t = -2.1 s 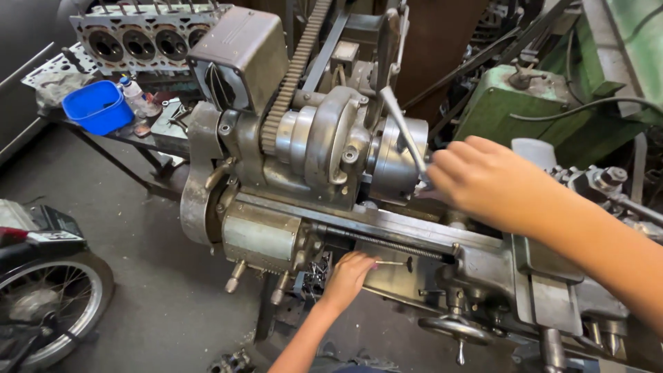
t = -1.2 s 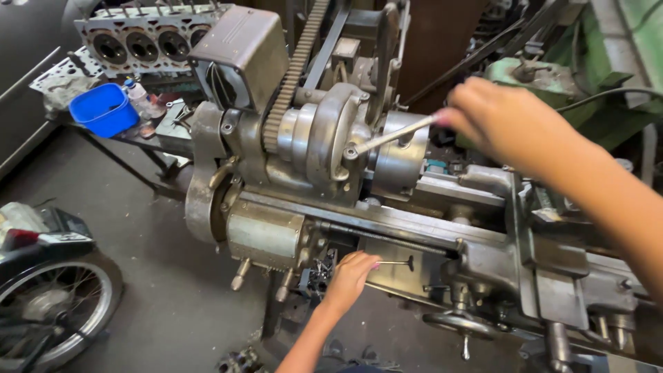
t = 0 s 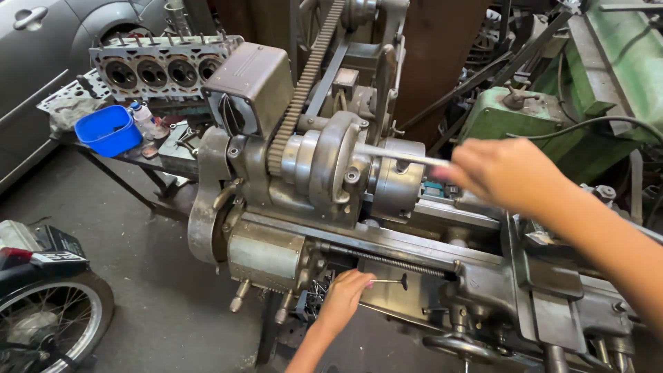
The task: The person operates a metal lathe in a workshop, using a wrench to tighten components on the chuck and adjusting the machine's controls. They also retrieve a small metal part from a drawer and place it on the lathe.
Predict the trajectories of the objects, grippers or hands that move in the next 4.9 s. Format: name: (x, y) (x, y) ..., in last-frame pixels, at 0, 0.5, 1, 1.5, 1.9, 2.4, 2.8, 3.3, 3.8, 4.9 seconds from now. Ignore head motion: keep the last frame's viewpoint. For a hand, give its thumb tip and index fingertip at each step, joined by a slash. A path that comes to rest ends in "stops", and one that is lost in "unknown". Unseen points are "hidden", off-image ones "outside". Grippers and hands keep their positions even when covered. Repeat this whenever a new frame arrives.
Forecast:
T-handle chuck key: (404, 157) (403, 158) (401, 158) (404, 157) (406, 156) (396, 126) (408, 161) (395, 144) (384, 155) (368, 150)
engine valve: (391, 281) (392, 282) (381, 271) (401, 289) (394, 284) (395, 284) (388, 283) (393, 285) (398, 285) (405, 280)
left hand: (368, 282)/(373, 284) (368, 284)/(374, 286) (355, 273)/(364, 273) (374, 290)/(383, 290) (369, 285)/(379, 283) (368, 286)/(377, 283) (363, 286)/(371, 284) (367, 288)/(375, 286) (372, 289)/(381, 285) (374, 285)/(387, 282)
right hand: (439, 179)/(468, 178) (375, 155)/(377, 169) (431, 177)/(459, 173) (368, 127)/(366, 119) (441, 194)/(471, 181) (368, 234)/(373, 176) (418, 181)/(414, 161) (421, 164)/(360, 138) (396, 178)/(430, 165) (430, 141)/(372, 158)

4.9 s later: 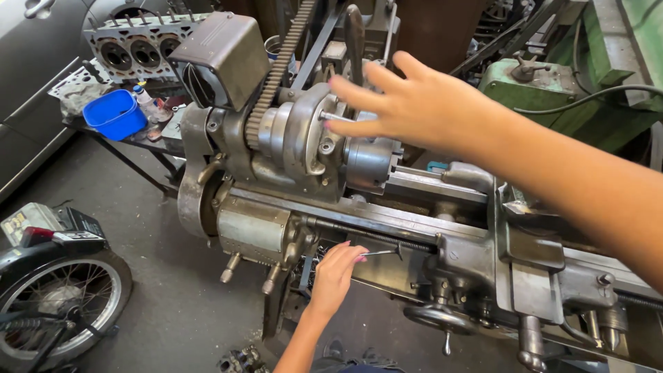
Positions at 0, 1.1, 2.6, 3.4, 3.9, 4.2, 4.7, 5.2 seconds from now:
T-handle chuck key: (340, 119) (382, 136) (382, 136) (382, 136) (397, 121) (381, 132) (378, 125) (382, 130)
engine valve: (383, 252) (461, 189) (412, 161) (422, 174) (414, 173) (403, 170) hidden hidden
left hand: (353, 256)/(366, 253) (424, 223)/(422, 196) (412, 192)/(410, 167) (425, 233)/(438, 210) (396, 126)/(404, 115) (391, 111)/(411, 85) (367, 103)/(387, 95) (355, 160)/(332, 169)
right hand: (395, 105)/(331, 123) (487, 222)/(492, 193) (413, 174)/(420, 148) (410, 181)/(417, 163) (420, 181)/(431, 139) (418, 175)/(408, 161) (392, 165)/(388, 152) (412, 114)/(410, 99)

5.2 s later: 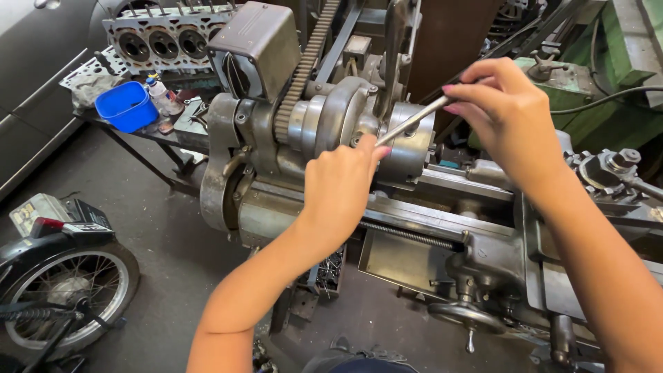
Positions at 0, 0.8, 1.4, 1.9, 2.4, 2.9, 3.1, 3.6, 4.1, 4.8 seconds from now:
T-handle chuck key: (411, 121) (412, 118) (435, 120) (437, 123) (410, 149) (421, 118) (421, 127) (416, 126) (410, 122) (410, 125)
left hand: (386, 150)/(361, 160) (428, 103)/(436, 122) (424, 125)/(425, 124) (430, 122)/(446, 116) (431, 145)/(460, 131) (405, 131)/(430, 114) (417, 127)/(420, 125) (377, 122)/(422, 117) (451, 166)/(424, 169) (411, 150)/(366, 117)
right hand: (449, 105)/(448, 89) (436, 167)/(437, 140) (442, 165)/(440, 140) (440, 165)/(439, 140) (437, 168)/(438, 143) (437, 167)/(438, 149) (437, 168)/(438, 153) (482, 127)/(476, 90) (390, 104)/(394, 106) (418, 135)/(407, 99)

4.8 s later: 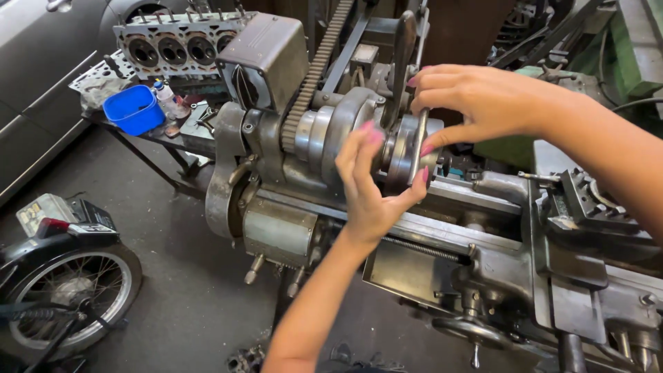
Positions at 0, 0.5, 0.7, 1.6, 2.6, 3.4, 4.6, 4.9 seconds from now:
T-handle chuck key: (420, 140) (412, 146) (412, 142) (414, 138) (418, 131) (445, 225) (393, 267) (399, 277)
left hand: (422, 169)/(378, 136) (404, 169)/(411, 155) (391, 169)/(393, 154) (341, 134)/(352, 112) (332, 103)/(346, 77) (449, 245)/(444, 218) (443, 285)/(445, 283) (526, 349)/(503, 338)
right hand: (429, 153)/(418, 115) (415, 160)/(439, 121) (410, 156)/(440, 122) (408, 156)/(445, 129) (403, 140)/(449, 137) (484, 223)/(455, 234) (444, 363)/outside (464, 352)/(469, 369)

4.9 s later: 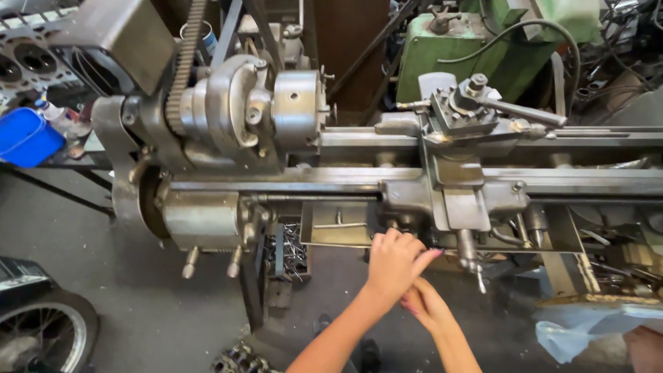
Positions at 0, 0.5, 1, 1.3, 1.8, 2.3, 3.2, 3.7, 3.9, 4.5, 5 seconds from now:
carriage handwheel: (399, 249) (400, 268) (385, 265) (375, 264) (365, 261) (356, 269) (347, 264) (349, 272) stops
cross-slide ball crank: (471, 266) (471, 266) (471, 266) (471, 266) (471, 266) (471, 266) (471, 266) (413, 272) (413, 270) stops
left hand: (439, 253)/(421, 251) (371, 247)/(381, 248) (348, 257)/(359, 252) (360, 253)/(371, 249) (363, 248)/(373, 243) (347, 250)/(358, 245) (330, 246)/(347, 248) (354, 254)/(351, 255) (353, 252)/(351, 252) stops
right hand: (402, 276)/(408, 288) (412, 266)/(431, 284) (372, 276)/(388, 288) (380, 265)/(396, 285) (380, 271)/(394, 288) (337, 286)/(344, 307) (343, 273)/(358, 279) (413, 278)/(428, 290) (393, 273)/(402, 291) (399, 278)/(406, 286) (414, 281)/(415, 286)

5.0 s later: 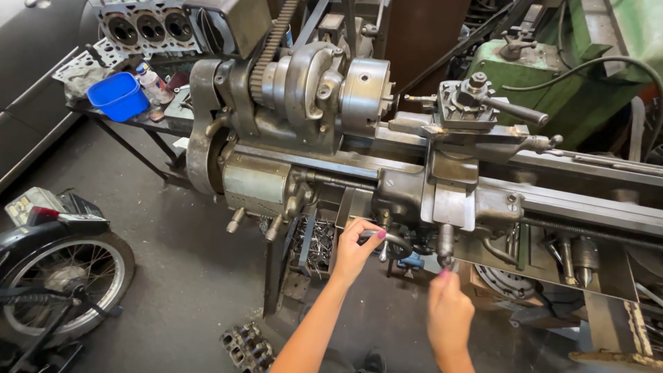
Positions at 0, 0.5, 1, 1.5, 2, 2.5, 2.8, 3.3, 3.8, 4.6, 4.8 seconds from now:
left hand: (384, 232)/(382, 235) (353, 231)/(361, 234) (379, 227)/(389, 229) (398, 243)/(398, 238) (401, 245)/(398, 238) (411, 250)/(407, 243) (410, 248)/(406, 242) (412, 248)/(407, 242) (411, 249)/(406, 241) (405, 244)/(402, 239) (406, 245)/(402, 239)
right hand: (441, 279)/(441, 285) (376, 262)/(361, 277) (350, 251)/(346, 268) (351, 267)/(344, 262) (435, 271)/(443, 260) (426, 262)/(459, 242) (421, 254)/(425, 241) (417, 255)/(423, 245) (437, 260)/(439, 248) (420, 266)/(464, 248) (427, 267)/(449, 243)

